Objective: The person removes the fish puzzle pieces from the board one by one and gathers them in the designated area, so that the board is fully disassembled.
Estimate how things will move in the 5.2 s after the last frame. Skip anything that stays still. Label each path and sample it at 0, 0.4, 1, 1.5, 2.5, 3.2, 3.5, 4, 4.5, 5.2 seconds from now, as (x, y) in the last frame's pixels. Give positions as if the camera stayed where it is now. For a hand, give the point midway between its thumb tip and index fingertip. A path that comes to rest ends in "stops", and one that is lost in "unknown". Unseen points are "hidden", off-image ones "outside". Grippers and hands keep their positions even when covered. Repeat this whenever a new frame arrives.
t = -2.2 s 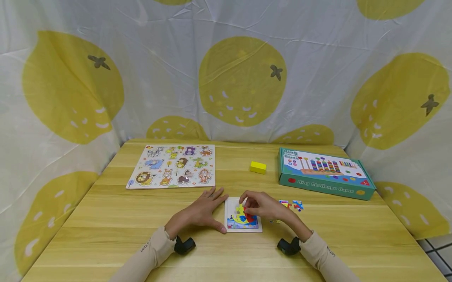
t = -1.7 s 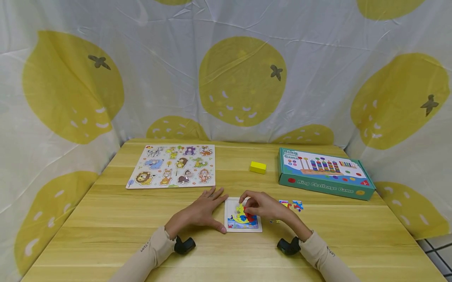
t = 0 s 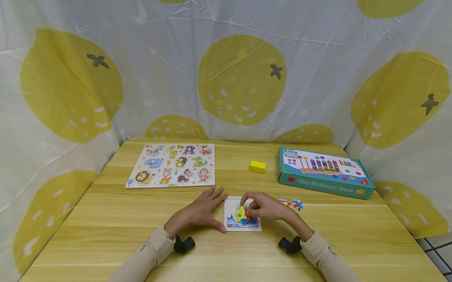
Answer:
yellow jigsaw piece with blue patch: (242, 214) (244, 215) (250, 212) (270, 209) (288, 216) (287, 218) (287, 218) hidden hidden hidden
right hand: (238, 210) (241, 212) (248, 207) (268, 207) (286, 214) (281, 208) (261, 205) (243, 215) stops

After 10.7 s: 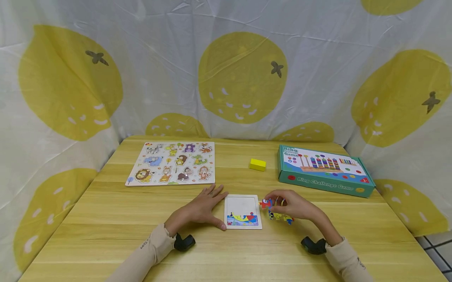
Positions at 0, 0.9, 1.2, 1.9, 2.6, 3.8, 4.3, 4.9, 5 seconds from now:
red jigsaw piece with fish eye: (266, 204) (294, 208) (300, 213) (301, 216) (301, 216) hidden (301, 217) stops
right hand: (263, 207) (291, 211) (297, 215) (299, 217) (301, 218) (243, 208) (232, 217) stops

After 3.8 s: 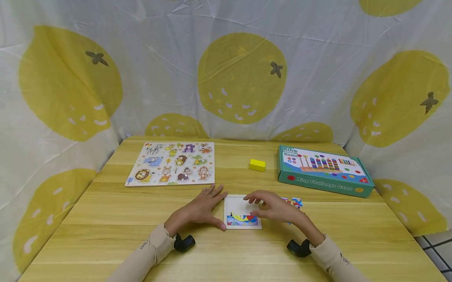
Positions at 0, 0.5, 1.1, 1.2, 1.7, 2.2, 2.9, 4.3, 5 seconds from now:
right hand: (243, 208) (232, 217) (231, 218) (231, 218) (231, 218) (230, 217) stops

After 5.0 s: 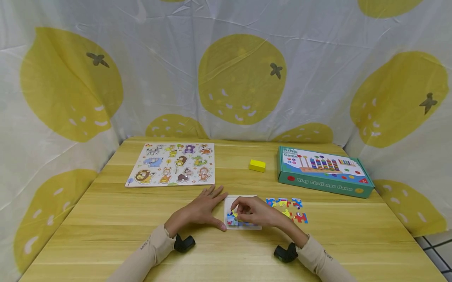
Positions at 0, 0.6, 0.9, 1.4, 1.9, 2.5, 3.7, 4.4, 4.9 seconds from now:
light blue corner jigsaw piece with red crab: (232, 220) (236, 220) (239, 220) (242, 220) (246, 219) (252, 220) (263, 222) (268, 223) (273, 223)
right hand: (229, 215) (234, 216) (236, 216) (240, 216) (243, 216) (250, 217) (261, 218) (266, 219) (270, 219)

